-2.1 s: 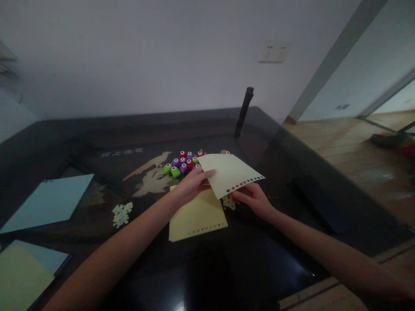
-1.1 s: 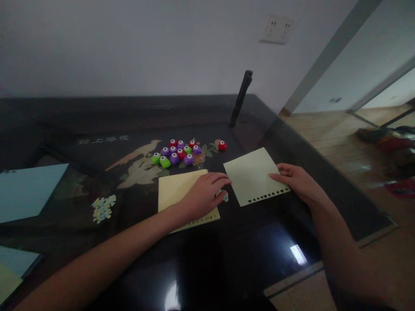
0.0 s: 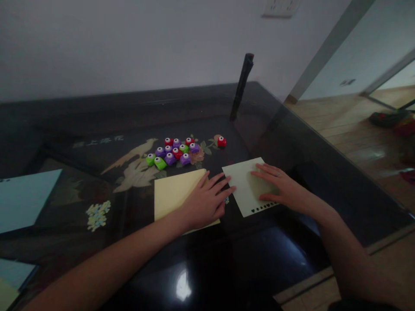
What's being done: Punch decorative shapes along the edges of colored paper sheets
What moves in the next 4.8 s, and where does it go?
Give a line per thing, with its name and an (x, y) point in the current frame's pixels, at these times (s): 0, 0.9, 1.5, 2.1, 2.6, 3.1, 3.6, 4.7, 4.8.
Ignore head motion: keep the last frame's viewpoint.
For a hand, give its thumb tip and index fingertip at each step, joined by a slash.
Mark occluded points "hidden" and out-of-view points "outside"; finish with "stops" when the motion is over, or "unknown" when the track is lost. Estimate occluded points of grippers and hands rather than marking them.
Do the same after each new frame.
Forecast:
pale green paper sheet: (252, 186) (249, 183) (253, 190) (236, 202) stops
yellow paper sheet: (181, 196) (181, 196) (181, 196) (181, 196) (181, 196) (181, 196) (183, 202) (176, 181) (179, 182)
left hand: (224, 203)/(236, 189) (226, 202)/(233, 185) (223, 193)/(232, 180) (163, 189)/(169, 177) (169, 194)/(165, 174) (168, 195)/(166, 176) (165, 191)/(164, 177) (157, 183)/(158, 188) (156, 183)/(158, 188)
right hand: (259, 192)/(251, 172) (256, 193)/(249, 172) (255, 182)/(250, 167) (252, 180)/(247, 165) (201, 186)/(198, 169) (202, 186)/(198, 170) (200, 174)/(204, 175) (201, 181)/(207, 182) (202, 184)/(210, 187)

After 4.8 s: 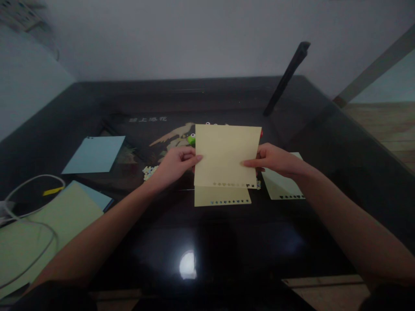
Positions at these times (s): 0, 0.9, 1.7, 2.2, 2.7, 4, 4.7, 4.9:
yellow paper sheet: (227, 156) (276, 141) (277, 142) (273, 142) (276, 141) (298, 143) stops
purple craft punch: (208, 133) (208, 133) (208, 133) (208, 133) (208, 130) (255, 171) stops
left hand: (202, 157)/(201, 162) (195, 158)/(199, 161) (206, 131)/(208, 130) (208, 134)/(209, 130) (208, 130)/(207, 128) (263, 176)/(256, 171) stops
right hand: (242, 165)/(248, 170) (279, 156)/(289, 167) (281, 159)/(286, 168) (278, 160)/(279, 167) (280, 160)/(282, 166) (299, 163)/(297, 169) (299, 166)/(300, 177) (300, 167)/(299, 175)

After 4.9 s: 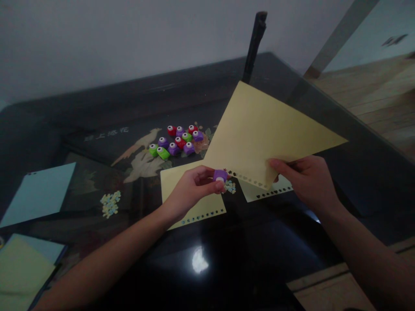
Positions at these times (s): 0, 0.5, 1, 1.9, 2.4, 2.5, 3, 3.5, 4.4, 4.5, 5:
yellow paper sheet: (261, 136) (256, 149) (255, 153) stops
right hand: (269, 163)/(270, 173) (265, 166)/(263, 171) (265, 168)/(269, 181) (265, 168)/(266, 178) (264, 169)/(270, 181) (264, 168)/(271, 182) (265, 169)/(268, 179) stops

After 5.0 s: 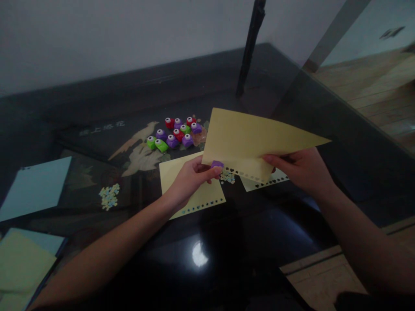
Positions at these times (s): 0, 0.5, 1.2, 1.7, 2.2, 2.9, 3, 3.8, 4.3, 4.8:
yellow paper sheet: (253, 145) (253, 145) (253, 145) (254, 144) (254, 143) (253, 144) (253, 144) (253, 145) (261, 140) (267, 148)
purple craft punch: (217, 166) (217, 165) (218, 166) (217, 166) (217, 166) (217, 166) (217, 166) (217, 167) (221, 168) (228, 171)
left hand: (223, 169)/(220, 166) (223, 169)/(219, 167) (223, 169)/(219, 168) (223, 170)/(219, 167) (223, 169)/(219, 167) (223, 170)/(219, 167) (223, 170)/(219, 167) (223, 170)/(219, 167) (228, 172)/(223, 170) (236, 174)/(231, 169)
right hand: (263, 159)/(264, 167) (262, 159)/(264, 166) (262, 159)/(261, 163) (262, 159)/(261, 162) (263, 158)/(261, 161) (262, 158)/(260, 160) (262, 158)/(260, 159) (262, 159)/(259, 163) (268, 166)/(264, 163) (275, 169)/(269, 166)

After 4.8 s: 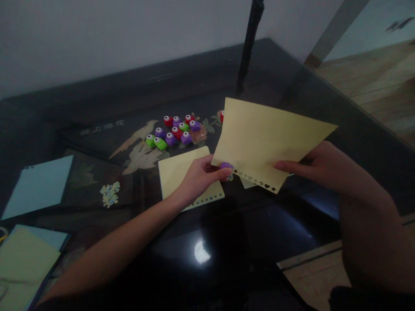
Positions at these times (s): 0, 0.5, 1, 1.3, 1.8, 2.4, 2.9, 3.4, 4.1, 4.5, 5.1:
yellow paper sheet: (265, 144) (264, 139) (262, 137) (263, 135) (272, 127) (284, 121) (286, 121) (268, 145) (267, 151) (270, 149) (262, 156)
purple craft punch: (226, 168) (223, 166) (224, 165) (223, 165) (225, 166) (225, 167) (218, 155) (220, 136) (223, 118) stops
left hand: (234, 171)/(229, 166) (231, 168)/(227, 166) (231, 170)/(227, 164) (230, 170)/(226, 162) (230, 178)/(226, 160) (228, 178)/(227, 159) (219, 157)/(220, 145) unknown
right hand: (273, 165)/(267, 162) (271, 165)/(264, 161) (268, 159)/(262, 146) (270, 155)/(266, 149) (276, 149)/(277, 151) (289, 132)/(293, 127) (303, 124)/(302, 114) (283, 143)/(281, 134) (280, 147)/(277, 137) (282, 146)/(278, 136) (274, 153)/(273, 144)

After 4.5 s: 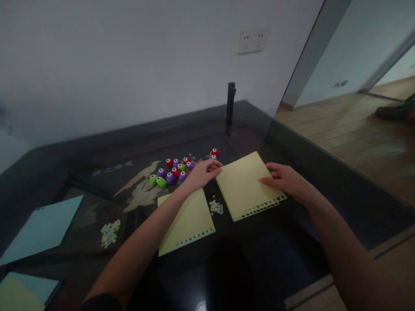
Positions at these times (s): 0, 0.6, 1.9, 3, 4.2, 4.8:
yellow paper sheet: (250, 184) (246, 190) (247, 191) (246, 191) (242, 192) (242, 192)
left hand: (220, 170)/(221, 168) (221, 176)/(222, 174) (220, 179)/(223, 176) (220, 180)/(223, 176) (182, 188)/(187, 187) (174, 210)/(171, 192)
right hand: (259, 181)/(256, 172) (257, 187)/(254, 179) (258, 189)/(253, 178) (258, 189)/(253, 174) (255, 176)/(253, 172) (195, 198)/(189, 181)

